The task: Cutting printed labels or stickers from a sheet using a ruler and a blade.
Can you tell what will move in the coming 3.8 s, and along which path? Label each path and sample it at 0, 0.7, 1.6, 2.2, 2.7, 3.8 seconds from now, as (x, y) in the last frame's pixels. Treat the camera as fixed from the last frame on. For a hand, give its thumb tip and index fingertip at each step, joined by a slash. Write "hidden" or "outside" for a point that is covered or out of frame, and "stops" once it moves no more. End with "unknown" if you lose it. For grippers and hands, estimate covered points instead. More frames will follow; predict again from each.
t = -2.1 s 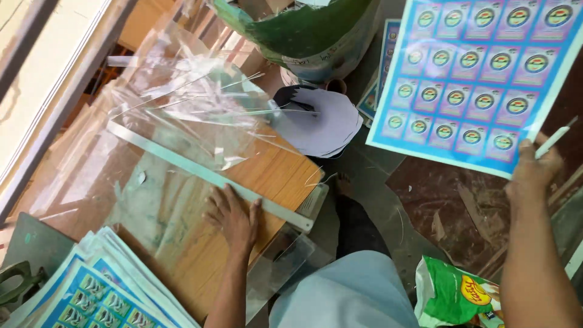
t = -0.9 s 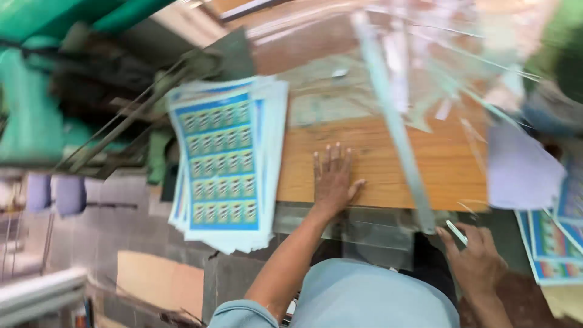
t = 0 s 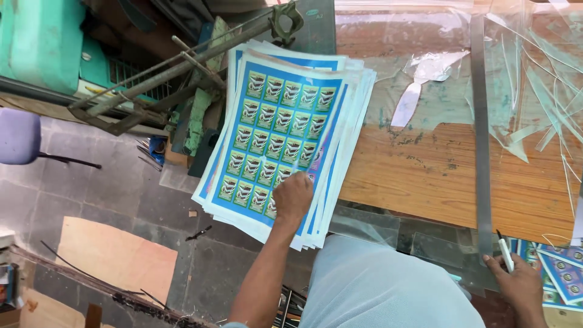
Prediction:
white craft knife: (506, 254) (493, 237) (490, 191) stops
blue sheet of green labels: (273, 144) (274, 155) (330, 162) (324, 157) (327, 151) (171, 129)
white backing paper sheet: hidden (350, 121) (389, 148) (379, 141) (384, 130) (418, 164)
left hand: (309, 176)/(302, 177) (282, 197)/(276, 198) (346, 205)/(344, 203) (345, 199)/(344, 200) (350, 199)/(347, 198) (125, 168)/(122, 173)
right hand: (488, 258)/(499, 265) (465, 246)/(502, 249) (360, 173)/(371, 152) (374, 172)/(384, 156) (373, 173)/(390, 154) (505, 160)/(500, 155)

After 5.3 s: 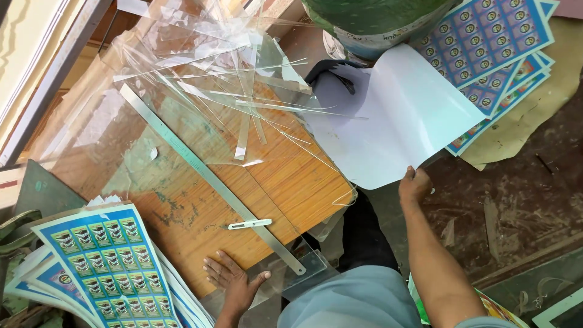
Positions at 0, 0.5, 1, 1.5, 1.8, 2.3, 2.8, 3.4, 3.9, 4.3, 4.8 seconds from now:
steel ruler: (211, 179) (211, 179) (211, 179) (211, 179) (211, 179) (221, 167) (217, 172) (207, 220) (179, 218) (203, 219) (213, 219)
white craft knife: (250, 224) (250, 224) (250, 224) (250, 224) (252, 225) (271, 189) (282, 204) (259, 253) (248, 269) (267, 275) (276, 288)
blue sheet of green labels: (114, 273) (114, 273) (114, 273) (114, 273) (124, 296) (160, 315) (118, 309) (156, 293) (173, 274) (173, 276) (178, 275)
white backing paper sheet: (396, 118) (353, 110) (361, 126) stops
left hand: (268, 272)/(216, 253) (268, 279)/(214, 258) (264, 289)/(210, 267) (189, 263)/(148, 270) (160, 255)/(118, 259) (204, 319)/(199, 303) outside (207, 279)/(188, 263) (220, 238)/(184, 211) (228, 237)/(180, 203) (233, 241)/(186, 199)
right hand: (409, 167)/(411, 173) (391, 160)/(391, 146) (400, 145)/(412, 138) (256, 248)/(259, 229) (255, 240)/(249, 221) (270, 204)/(276, 199) (267, 229)/(284, 211) (242, 262)/(239, 248) (233, 269)/(228, 256) (253, 284)/(255, 263) (264, 294)/(265, 271)

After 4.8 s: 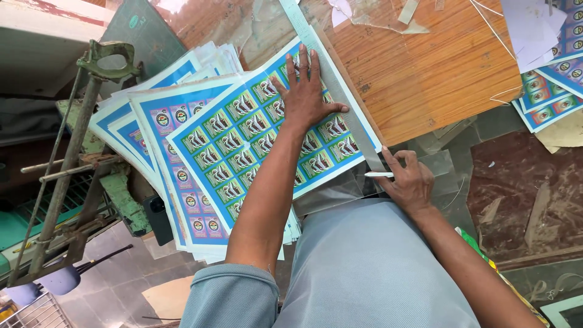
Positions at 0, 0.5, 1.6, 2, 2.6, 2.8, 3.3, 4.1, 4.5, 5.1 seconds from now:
steel ruler: (334, 84) (337, 83) (335, 83) (332, 82) (329, 76) (326, 84) (324, 90) (321, 97) (326, 98) (324, 88)
white craft knife: (381, 174) (383, 179) (382, 181) (379, 180) (388, 159) (376, 111) (319, 57) (311, 45) (315, 54) (342, 102)
blue sheet of green labels: (269, 141) (269, 138) (267, 139) (266, 138) (263, 137) (258, 140) (253, 141) stops
left hand: (349, 114)/(312, 53) (351, 114)/(312, 51) (350, 116)/(313, 52) (349, 114)/(313, 59) (351, 125)/(313, 61) (344, 122)/(305, 61) stops
right hand: (372, 174)/(384, 149) (378, 169)/(382, 153) (376, 172)/(380, 156) (374, 171)/(378, 155) (378, 162)/(387, 139) (372, 118)/(376, 101) (321, 64)/(320, 46) (309, 64)/(309, 38) (321, 75)/(315, 47) (346, 125)/(342, 101)

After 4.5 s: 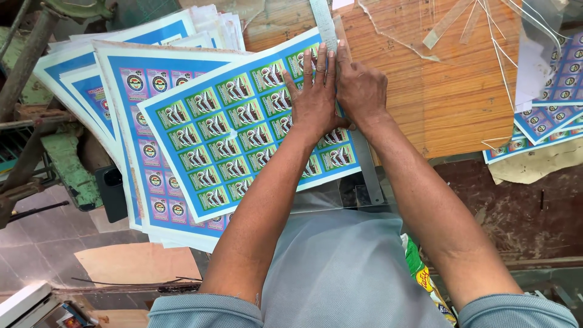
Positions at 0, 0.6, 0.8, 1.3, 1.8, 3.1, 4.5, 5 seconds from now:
steel ruler: (343, 100) (344, 88) (347, 95) (349, 106) (343, 92) (333, 83) (337, 75) (336, 72)
white craft knife: (343, 47) (358, 109) (365, 130) (379, 192) (400, 167) outside (382, 168) (385, 170)
left hand: (352, 133)/(330, 53) (353, 131)/(329, 53) (354, 133)/(330, 53) (354, 135)/(329, 56) (352, 135)/(325, 60) (348, 139)/(321, 68) (351, 133)/(324, 64) (332, 121)/(312, 95)
right hand: (343, 73)/(345, 40) (357, 133)/(359, 107) (366, 153)/(366, 128) (384, 211)/(381, 191) (394, 173)/(401, 159) outside (358, 180)/(386, 161) (366, 178)/(390, 169)

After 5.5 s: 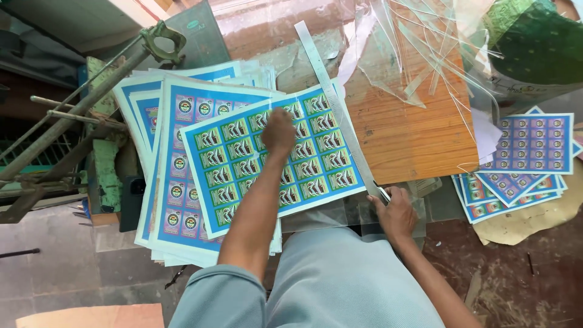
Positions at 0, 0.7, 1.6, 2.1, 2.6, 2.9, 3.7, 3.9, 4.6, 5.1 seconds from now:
steel ruler: (341, 117) (342, 111) (343, 110) (344, 118) (338, 113) (356, 133) (355, 104) (367, 107) (338, 123) (391, 102)
white craft knife: (383, 194) (387, 191) (389, 191) (390, 192) (389, 193) (398, 184) (405, 184) (406, 201) (387, 209) (418, 206)
blue sheet of green labels: (273, 155) (275, 155) (280, 148) (277, 153) (275, 157) (274, 153) (273, 150) (295, 136) (306, 138) (258, 123)
left hand: (287, 113)/(284, 116) (341, 128)/(330, 123) (348, 91)/(334, 78) (343, 98)/(336, 96) (269, 86)/(269, 89) (179, 166)/(177, 161) (185, 128)/(188, 124) (228, 70)/(233, 65) (282, 143)/(237, 135) (193, 104)/(189, 102)
right hand: (369, 198)/(387, 194) (370, 195)/(389, 193) (372, 194)/(390, 192) (372, 195)/(391, 194) (373, 197)/(391, 197) (387, 186)/(397, 182) (393, 189)/(403, 174) (394, 201)/(405, 187) (380, 209)/(388, 192) (409, 201)/(423, 189)

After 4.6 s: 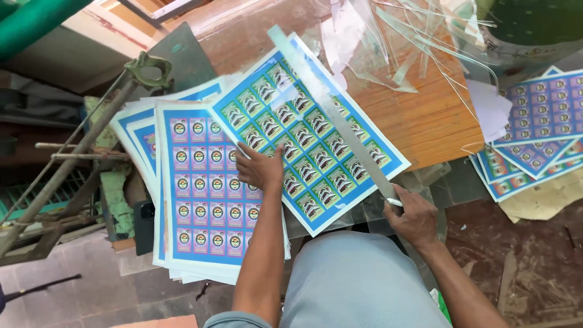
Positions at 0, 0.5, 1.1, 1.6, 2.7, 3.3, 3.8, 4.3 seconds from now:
steel ruler: (335, 118) (388, 92) (380, 108) (345, 120) (341, 113) stops
white craft knife: (394, 201) (425, 195) (412, 202) (386, 191) (386, 195) stops
blue sheet of green labels: (305, 137) (255, 129) (281, 156) (276, 160) (284, 158) stops
left hand: (282, 144)/(236, 141) (187, 119)/(183, 116) (269, 103)/(268, 83) (356, 134)/(329, 93) (353, 143)/(325, 96) stops
right hand: (387, 202)/(393, 184) (415, 192)/(429, 177) (402, 197)/(416, 175) (380, 197)/(386, 175) (380, 196)/(381, 172) stops

